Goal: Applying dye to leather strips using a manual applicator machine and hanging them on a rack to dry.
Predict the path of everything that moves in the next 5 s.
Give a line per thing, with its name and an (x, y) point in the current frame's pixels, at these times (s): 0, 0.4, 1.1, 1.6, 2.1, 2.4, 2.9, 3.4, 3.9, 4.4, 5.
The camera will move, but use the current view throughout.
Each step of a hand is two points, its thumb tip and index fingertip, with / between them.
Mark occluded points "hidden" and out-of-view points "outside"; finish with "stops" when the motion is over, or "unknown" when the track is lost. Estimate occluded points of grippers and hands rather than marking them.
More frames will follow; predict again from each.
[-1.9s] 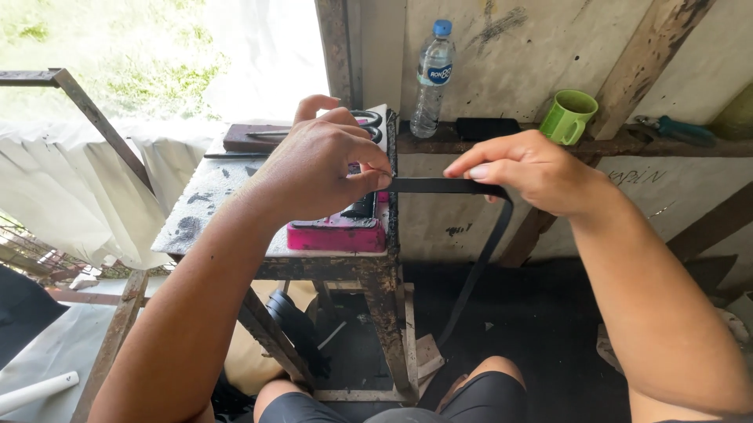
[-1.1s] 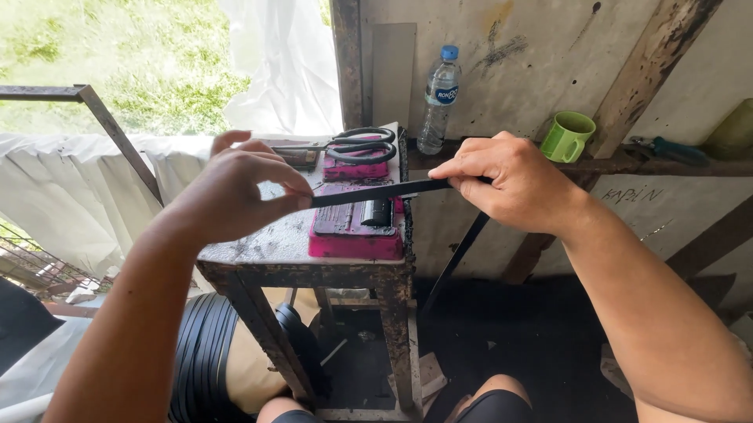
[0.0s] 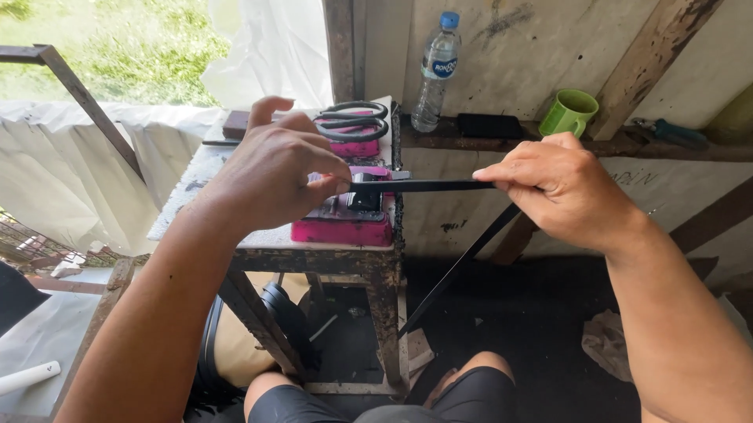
black leather strip: (435, 186) (457, 182) (456, 171) (423, 171) (387, 178) (390, 185) (423, 184) (438, 184) (487, 182) (522, 178) (585, 215)
left hand: (352, 186)/(349, 187) (369, 177)/(366, 180) (371, 172)/(373, 174) (361, 173)/(362, 173) (300, 181)/(297, 182) (306, 186)/(305, 187) (347, 181)/(345, 184) (351, 180)/(351, 180) (395, 179)/(395, 175) (417, 182)/(419, 181) (417, 172)/(421, 171)
right hand: (499, 179)/(478, 183) (519, 180)/(499, 173) (482, 162)/(452, 167) (457, 160)/(432, 160) (437, 169)/(414, 170) (440, 178)/(418, 180) (479, 176)/(462, 176) (499, 177)/(485, 177) (545, 173)/(532, 171) (576, 166)/(564, 163) (584, 182)/(565, 174)

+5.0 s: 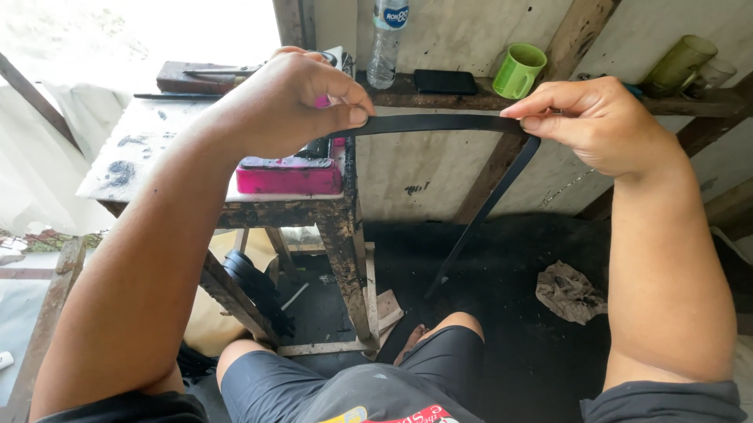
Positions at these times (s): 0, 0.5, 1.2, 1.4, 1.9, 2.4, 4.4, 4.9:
black leather strip: (524, 153) (517, 161) (503, 172) (504, 174) (516, 167) (544, 135) outside outside
left hand: (363, 115)/(369, 115) (352, 106)/(361, 110) (360, 87)/(360, 95) (377, 82)/(379, 85) (424, 56)/(419, 71) (473, 24)/(471, 38) unknown
right hand: (525, 123)/(509, 116) (519, 124)/(500, 117) (513, 131)/(491, 128) (520, 128)/(495, 124) (516, 123)/(494, 112) (532, 84)/(507, 79) outside outside

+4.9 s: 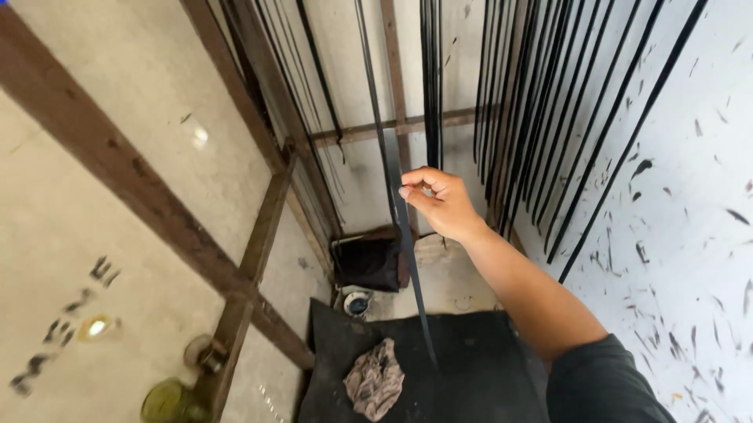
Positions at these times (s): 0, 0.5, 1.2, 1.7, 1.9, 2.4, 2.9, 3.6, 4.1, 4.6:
black leather strip: (409, 253) (410, 159) (391, 86) (392, 66) (391, 60) (391, 54) (396, 50) (393, 49) (390, 49) (384, 53)
right hand: (403, 190)/(397, 180) (409, 111)/(407, 102) (382, 30)/(378, 20) (388, 10)/outside (386, 3)/outside outside outside outside outside outside

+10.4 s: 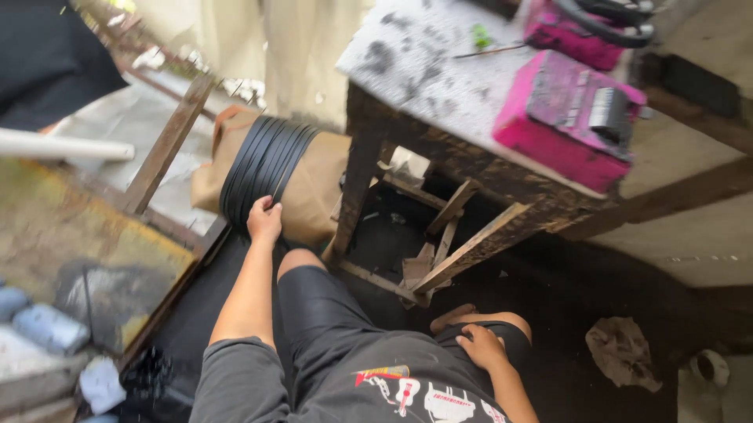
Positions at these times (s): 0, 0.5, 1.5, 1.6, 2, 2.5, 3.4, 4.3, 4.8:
black leather strip: (282, 182) (289, 176) (370, 251) (369, 247) (427, 246) (484, 257) (501, 263) (499, 266) (470, 268)
left hand: (278, 206)/(271, 199) (280, 201)/(270, 199) (388, 270)/(394, 256) (390, 263)/(394, 249) (355, 214)/(353, 196) (345, 212)/(346, 195) (327, 201)/(327, 188) (313, 214)/(313, 195) (300, 230)/(295, 204)
right hand: (459, 336)/(463, 331) (464, 342)/(466, 336) (414, 312)/(405, 287) (432, 309)/(420, 297) (558, 323)/(553, 306) (682, 330)/(696, 333) outside (751, 357)/outside outside

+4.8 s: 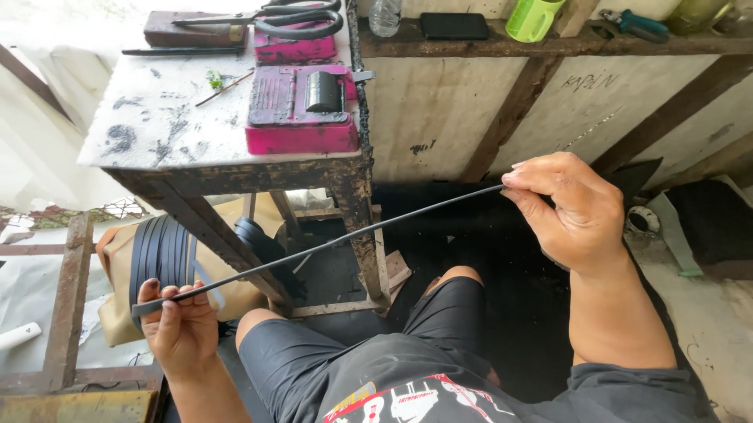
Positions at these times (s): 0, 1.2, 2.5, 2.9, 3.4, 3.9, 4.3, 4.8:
black leather strip: (306, 253) (313, 244) (200, 93) (235, 87) (243, 88) (311, 84) (335, 84) (126, 84)
left hand: (169, 304)/(152, 283) (304, 270)/(315, 266) (170, 98)/(172, 75) (216, 88)/(217, 86) (229, 89)/(226, 88) (297, 81)/(296, 83) (325, 79)/(320, 84) (311, 80)/(312, 71)
right hand: (504, 187)/(511, 183) (373, 192)/(352, 188) (319, 77)/(302, 76) (312, 80)/(295, 78) (323, 80)/(309, 85) (388, 77)/(376, 81) (414, 79)/(402, 80) (344, 61)/(323, 68)

